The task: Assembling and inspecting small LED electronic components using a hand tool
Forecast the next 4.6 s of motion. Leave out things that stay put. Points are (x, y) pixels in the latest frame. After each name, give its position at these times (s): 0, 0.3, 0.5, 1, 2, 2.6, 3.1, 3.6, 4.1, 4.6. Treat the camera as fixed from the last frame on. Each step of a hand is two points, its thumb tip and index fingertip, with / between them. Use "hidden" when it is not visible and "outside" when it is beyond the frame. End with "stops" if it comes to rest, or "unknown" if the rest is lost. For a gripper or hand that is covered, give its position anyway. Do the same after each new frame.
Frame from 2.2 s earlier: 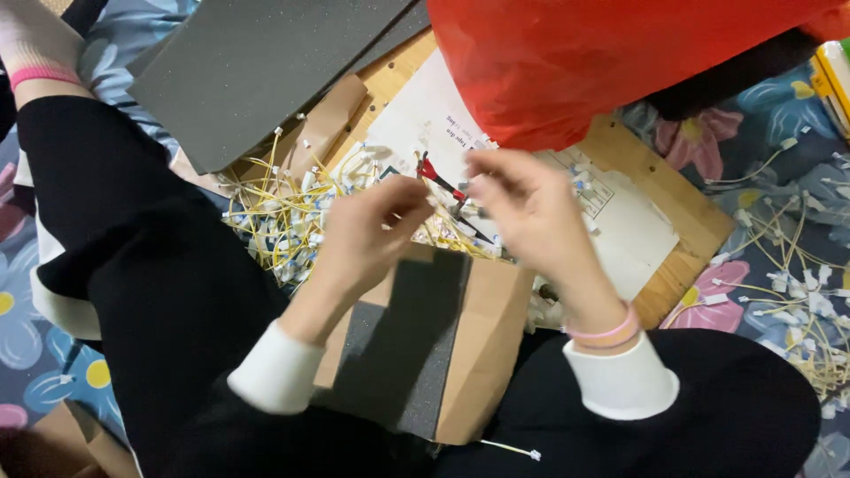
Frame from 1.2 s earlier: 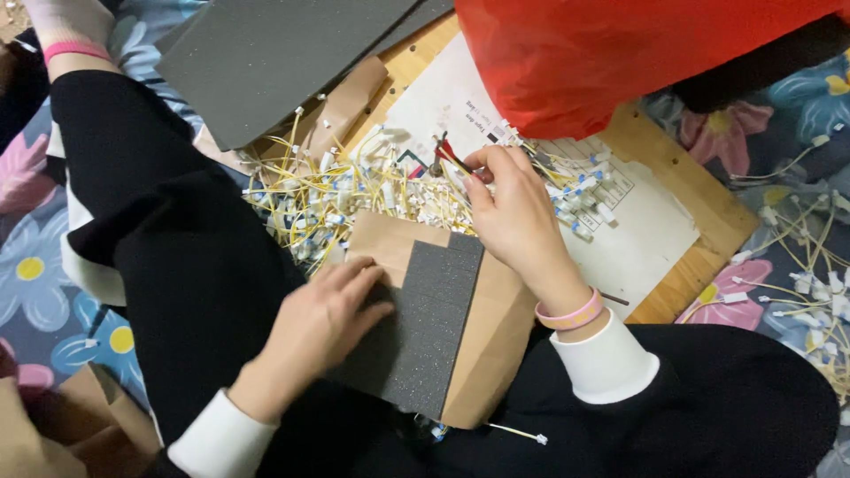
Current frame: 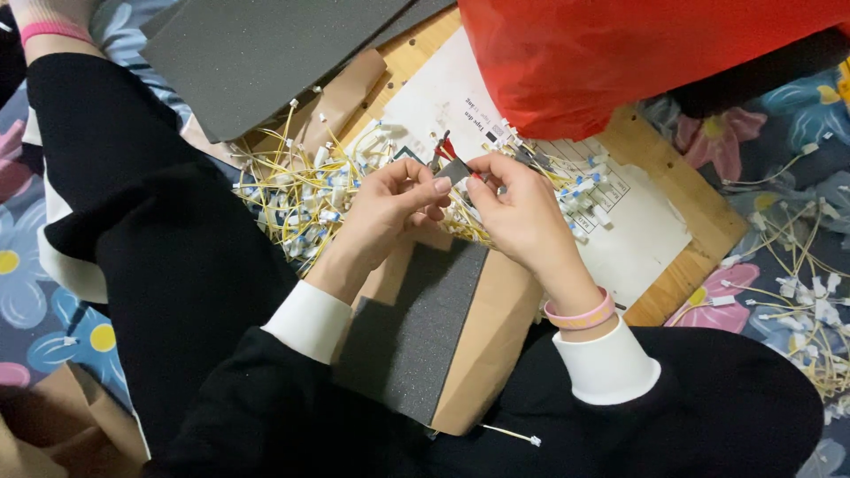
grey foam sheet on brown backing paper: (432, 329) (432, 329) (432, 329) (432, 329) (432, 329) (432, 329) (432, 329) (432, 329) (432, 329) (404, 322)
yellow wire with white connectors: (467, 183) (464, 183) (464, 186) (452, 165) (462, 188) (484, 220) hidden hidden hidden hidden
yellow wire with white connectors: hidden hidden hidden hidden hidden hidden (317, 119) (435, 159) (458, 168) (461, 167)
small grey foam square: (453, 171) (457, 167) (461, 170) (457, 150) (449, 180) (464, 204) hidden hidden hidden hidden
small grey foam square: hidden hidden hidden hidden (315, 366) (315, 366) (315, 366) (315, 366) (315, 366) (363, 297)
left hand: (447, 181)/(433, 184) (447, 166)/(435, 184) (463, 162)/(443, 190) (394, 111)/(450, 165) (434, 175)/(448, 148) (452, 215)/(469, 197) (305, 122)/(302, 102) (436, 134)/(431, 131) (342, 301)/(340, 286) (326, 370)/(314, 355)
right hand: (474, 184)/(464, 173) (470, 184)/(465, 173) (472, 186)/(466, 168) (471, 176)/(464, 176) (468, 191)/(466, 207) (475, 213)/(471, 218) (541, 163)/(539, 132) (450, 186)/(447, 145) (471, 186)/(464, 152) (476, 191)/(468, 155)

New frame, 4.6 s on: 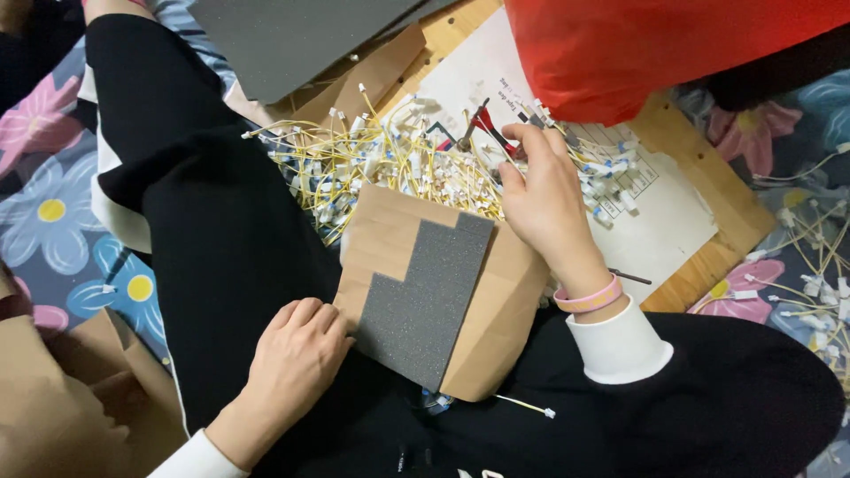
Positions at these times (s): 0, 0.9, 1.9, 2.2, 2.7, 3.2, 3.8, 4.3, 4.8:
grey foam sheet on brown backing paper: (436, 292) (453, 294) stops
yellow wire with white connectors: (497, 146) (499, 165) (500, 163) (500, 161) (525, 163) (504, 174) (489, 170) (516, 203) (519, 210)
small grey foam square: (408, 256) (493, 147) (496, 145) (501, 145) (504, 131) (497, 151) (496, 144) (509, 173) (516, 179)
left hand: (349, 340)/(338, 325) (483, 161)/(470, 164) (481, 145)/(469, 162) (498, 144)/(472, 167) (466, 131)/(486, 185) (463, 134)/(492, 154) (437, 114)/(474, 122) (497, 208)/(513, 147) (486, 194)/(504, 168)
right hand: (510, 171)/(505, 134) (505, 169)/(498, 151) (506, 169)/(500, 150) (505, 172)/(499, 146) (514, 152)/(510, 150) (507, 161)/(498, 169) (496, 164)/(492, 174) (519, 192)/(500, 186) (521, 197)/(506, 201)

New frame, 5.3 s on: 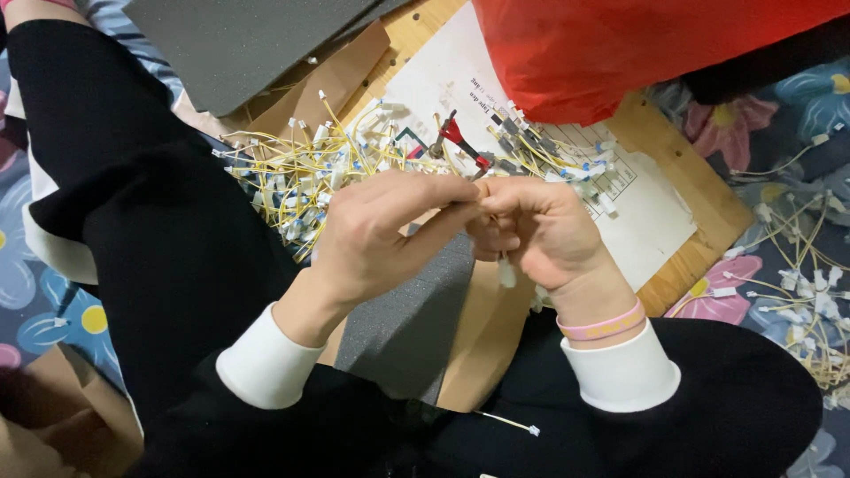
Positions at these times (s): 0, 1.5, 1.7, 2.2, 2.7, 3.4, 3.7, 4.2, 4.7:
yellow wire with white connectors: hidden (457, 157) (457, 156) (461, 152) (460, 153) (466, 171) stops
small grey foam square: hidden hidden hidden hidden (420, 245) (455, 158) (459, 152) stops
left hand: (465, 210)/(470, 194) (420, 160)/(417, 158) (418, 270)/(416, 229) (418, 263)/(400, 257) (424, 256)/(411, 246) (450, 167)/(443, 164) (453, 152)/(447, 159) (458, 160)/(450, 168) (457, 152)/(450, 162)
right hand: (495, 196)/(483, 208) (461, 171)/(469, 139) (465, 170)/(466, 141) (465, 172)/(471, 143) (464, 171)/(468, 144) (469, 172)/(465, 159) stops

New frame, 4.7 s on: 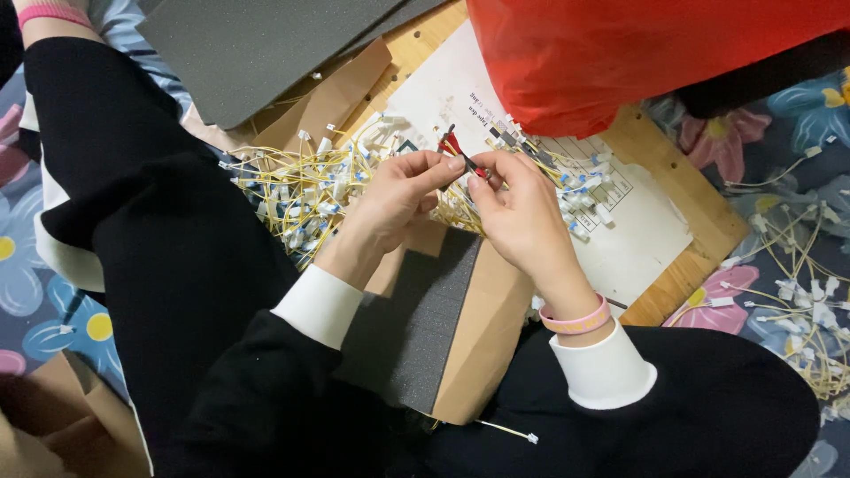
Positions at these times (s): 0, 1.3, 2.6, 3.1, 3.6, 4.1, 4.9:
yellow wire with white connectors: (470, 175) (486, 181) (467, 205) hidden hidden hidden hidden
small grey foam square: (465, 163) (454, 174) (448, 201) hidden hidden hidden hidden
left hand: (460, 162)/(453, 172) (462, 192)/(452, 145) (455, 217)/(468, 174) (423, 183)/(419, 179) (443, 210)/(434, 195) (461, 124)/(445, 136) (367, 318)/(368, 275)
right hand: (475, 182)/(471, 166) (482, 179)/(475, 180) (460, 204)/(464, 204) (539, 166)/(544, 140) (499, 164)/(485, 148) (467, 162)/(468, 131) (473, 170)/(463, 151)

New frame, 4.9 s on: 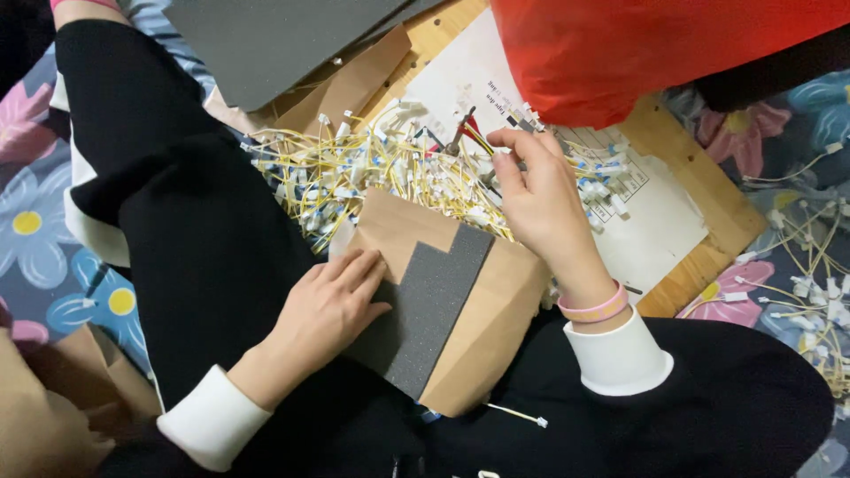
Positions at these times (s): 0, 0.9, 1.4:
yellow wire with white connectors: (483, 146) (494, 177) (493, 172)
left hand: (384, 306)/(386, 263) (480, 169)/(470, 168) (477, 155)/(471, 164)
right hand: (496, 160)/(486, 140) (503, 172)/(502, 134) (503, 175)/(507, 119)

